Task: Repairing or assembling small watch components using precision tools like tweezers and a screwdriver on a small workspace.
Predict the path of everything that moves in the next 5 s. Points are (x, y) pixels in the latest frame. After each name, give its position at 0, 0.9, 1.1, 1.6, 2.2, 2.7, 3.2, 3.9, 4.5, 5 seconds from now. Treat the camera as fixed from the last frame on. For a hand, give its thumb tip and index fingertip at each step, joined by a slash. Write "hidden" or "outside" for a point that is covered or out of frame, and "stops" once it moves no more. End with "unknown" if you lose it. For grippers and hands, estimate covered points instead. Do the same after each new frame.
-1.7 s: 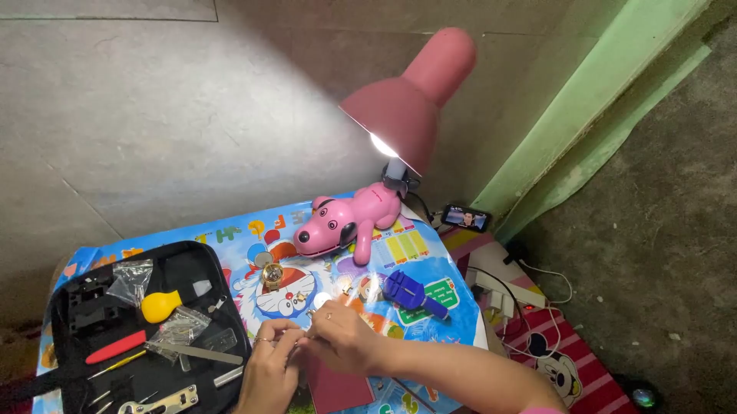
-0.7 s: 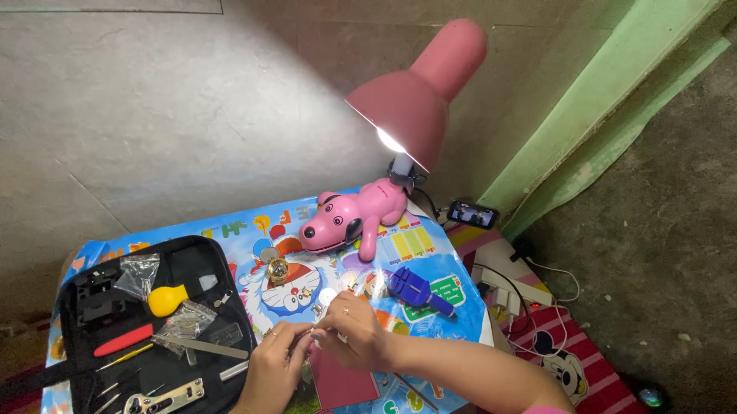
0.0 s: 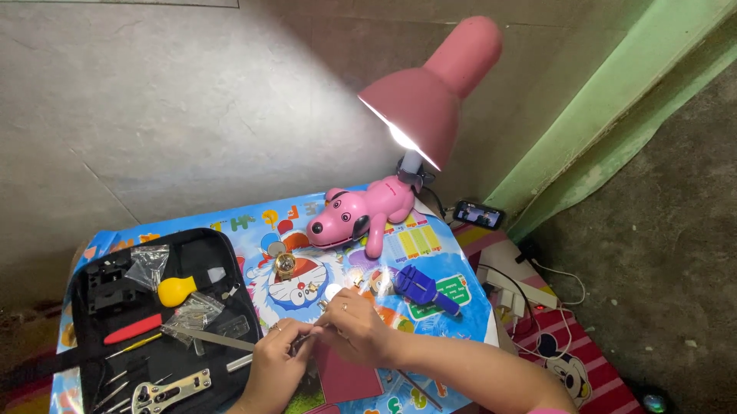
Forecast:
small metal watch band piece: (309, 335) (306, 336) (305, 337) (305, 337) (303, 339) (304, 339) (304, 336) (319, 321) (310, 332) (310, 328)
left hand: (319, 335)/(316, 336) (323, 334)/(318, 335) (323, 335)/(318, 334) (316, 339)/(318, 334) (319, 335)/(316, 336) (315, 335)/(319, 332) (318, 335)/(320, 330) (314, 331)/(318, 312) stops
right hand: (315, 328)/(320, 329) (312, 330)/(319, 332) (312, 331)/(319, 333) (315, 326)/(319, 331) (309, 333)/(318, 332) (305, 334)/(323, 332) (312, 328)/(316, 327) (329, 313)/(325, 315) (324, 336)/(323, 335) (322, 323)/(318, 324)

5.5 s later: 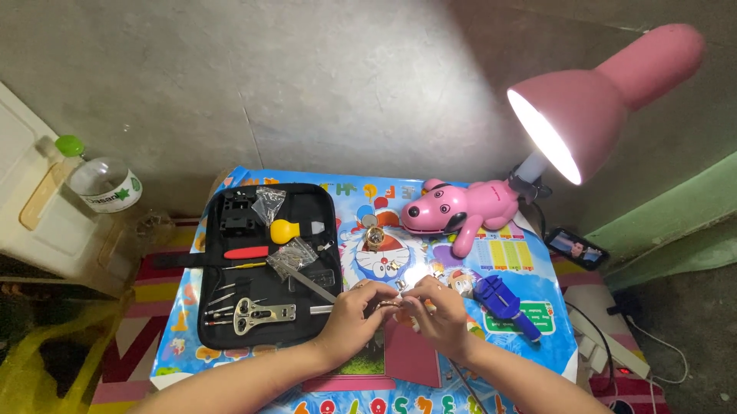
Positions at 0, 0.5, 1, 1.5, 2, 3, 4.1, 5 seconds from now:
small metal watch band piece: (391, 300) (389, 303) (390, 301) (389, 301) (389, 302) (388, 306) (387, 310) (449, 283)
left hand: (395, 308)/(398, 294) (391, 309)/(397, 297) (391, 310)/(399, 298) (398, 305)/(396, 293) (398, 308)/(398, 297) (404, 314)/(402, 299) (384, 319)/(400, 300) (409, 315)/(413, 286)
right hand: (410, 299)/(406, 301) (401, 299)/(405, 301) (401, 300)/(413, 305) (411, 306)/(411, 305) (405, 310)/(405, 309) (403, 312)/(403, 309) (388, 311)/(407, 324) (441, 297)/(440, 293)

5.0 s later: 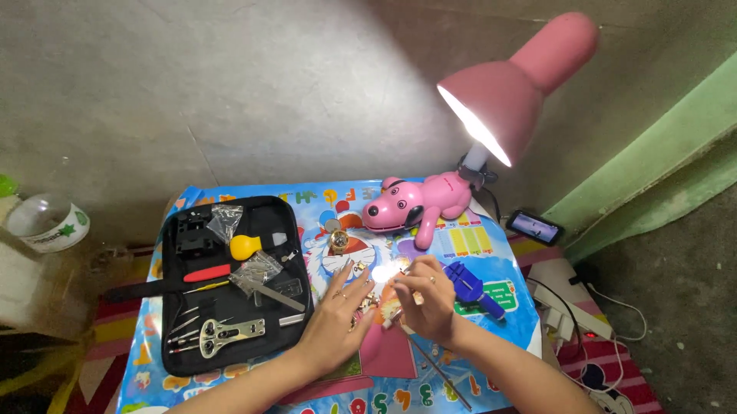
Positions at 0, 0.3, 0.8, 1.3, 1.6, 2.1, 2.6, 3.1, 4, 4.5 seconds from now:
small metal watch band piece: (403, 273) (402, 279) (425, 269) (398, 260) hidden hidden hidden hidden hidden hidden
small metal hammer: (434, 366) (434, 366) (434, 366) (434, 366) (434, 366) (424, 361) (437, 343) (403, 354) (415, 353) (415, 353)
left hand: (375, 310)/(376, 282) (387, 312)/(368, 267) (416, 282)/(400, 249) (381, 300)/(367, 265) (379, 316)/(370, 276) (424, 301)/(410, 258) (387, 281)/(376, 250) (415, 314)/(422, 268) (132, 308)/(123, 207) (161, 212)/(164, 183)
right hand: (397, 286)/(395, 283) (407, 284)/(409, 283) (429, 271)/(426, 270) (400, 265)/(403, 266) (414, 308)/(407, 306) (426, 366)/(428, 358) (472, 355)/(452, 328) (418, 351)/(409, 343) (362, 309)/(352, 294) (362, 284)/(354, 281)

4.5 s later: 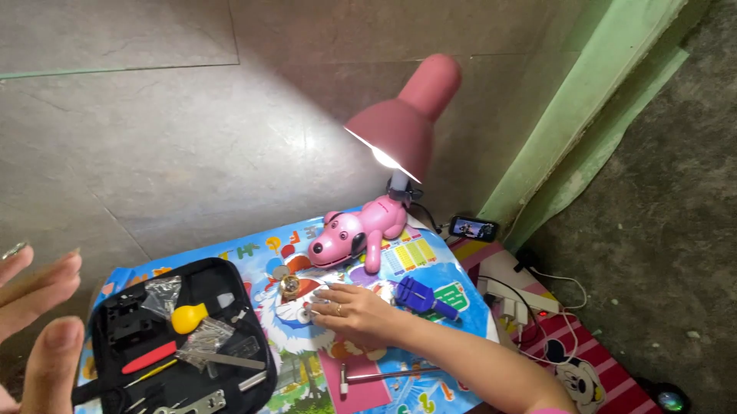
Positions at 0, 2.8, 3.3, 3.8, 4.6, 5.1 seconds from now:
clear plastic zip bag: (205, 343) (205, 343) (205, 343) (205, 343) (209, 343) (198, 305)
right hand: (324, 323)/(315, 322) (331, 319)/(351, 329) (325, 326)/(355, 336) (328, 331)/(352, 337) (319, 347)/(332, 345) (316, 371)/(312, 364)

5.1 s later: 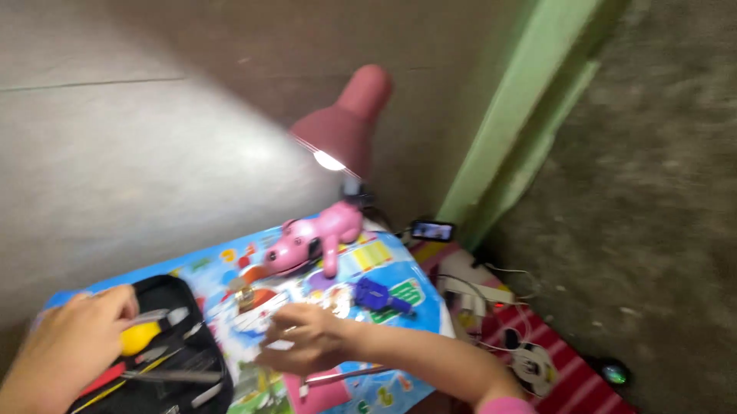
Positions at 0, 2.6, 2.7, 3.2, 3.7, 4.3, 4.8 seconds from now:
clear plastic zip bag: (144, 319) (101, 336) (105, 326) (121, 320) (140, 342) (116, 343) (112, 347)
bunch of small metal pins: hidden hidden hidden hidden (146, 351) (168, 392) (168, 392)
left hand: (124, 326)/(127, 326) (92, 338)/(78, 378) (111, 339)/(114, 356) (100, 316)/(89, 344) (73, 339)/(61, 321) (85, 340)/(71, 316) (96, 346)/(80, 319)
right hand: (260, 365)/(255, 359) (137, 331)/(135, 337) (139, 331)/(145, 331) (150, 328)/(90, 286) (159, 346)/(122, 337) (165, 366)/(122, 375) (155, 337)/(129, 336)

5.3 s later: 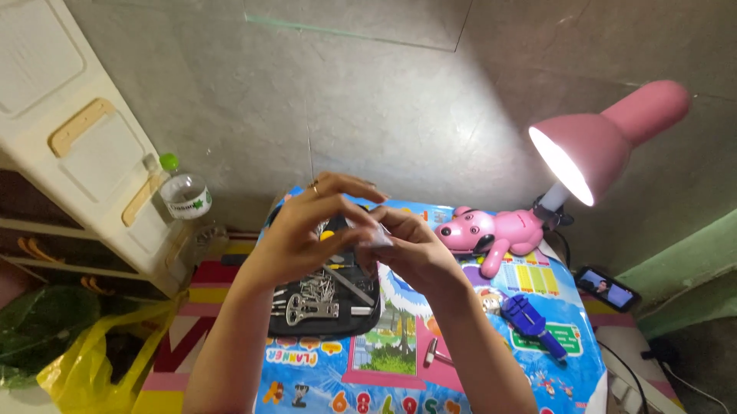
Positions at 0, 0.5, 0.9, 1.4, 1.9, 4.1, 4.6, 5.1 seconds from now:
small metal hammer: (441, 358) (441, 358) (441, 358) (441, 358) (441, 358) (441, 358) (465, 382) (493, 348)
clear plastic zip bag: (375, 236) (203, 180) (240, 185) (377, 273) (224, 347) (323, 356) (299, 226) (325, 240)
black zip case of watch tools: (324, 276) (318, 272) (330, 285) (336, 294) (347, 308) (358, 335) stops
left hand: (373, 243)/(373, 228) (175, 166)/(179, 201) (234, 177)/(213, 202) (370, 265)/(355, 278) (229, 343)/(229, 347) (317, 356)/(326, 342) (294, 221)/(304, 238) (323, 238)/(334, 255)
right hand: (371, 240)/(359, 233) (358, 365)/(351, 339) (377, 381)/(379, 372) (368, 379)/(364, 369) (409, 397)/(400, 388) unknown

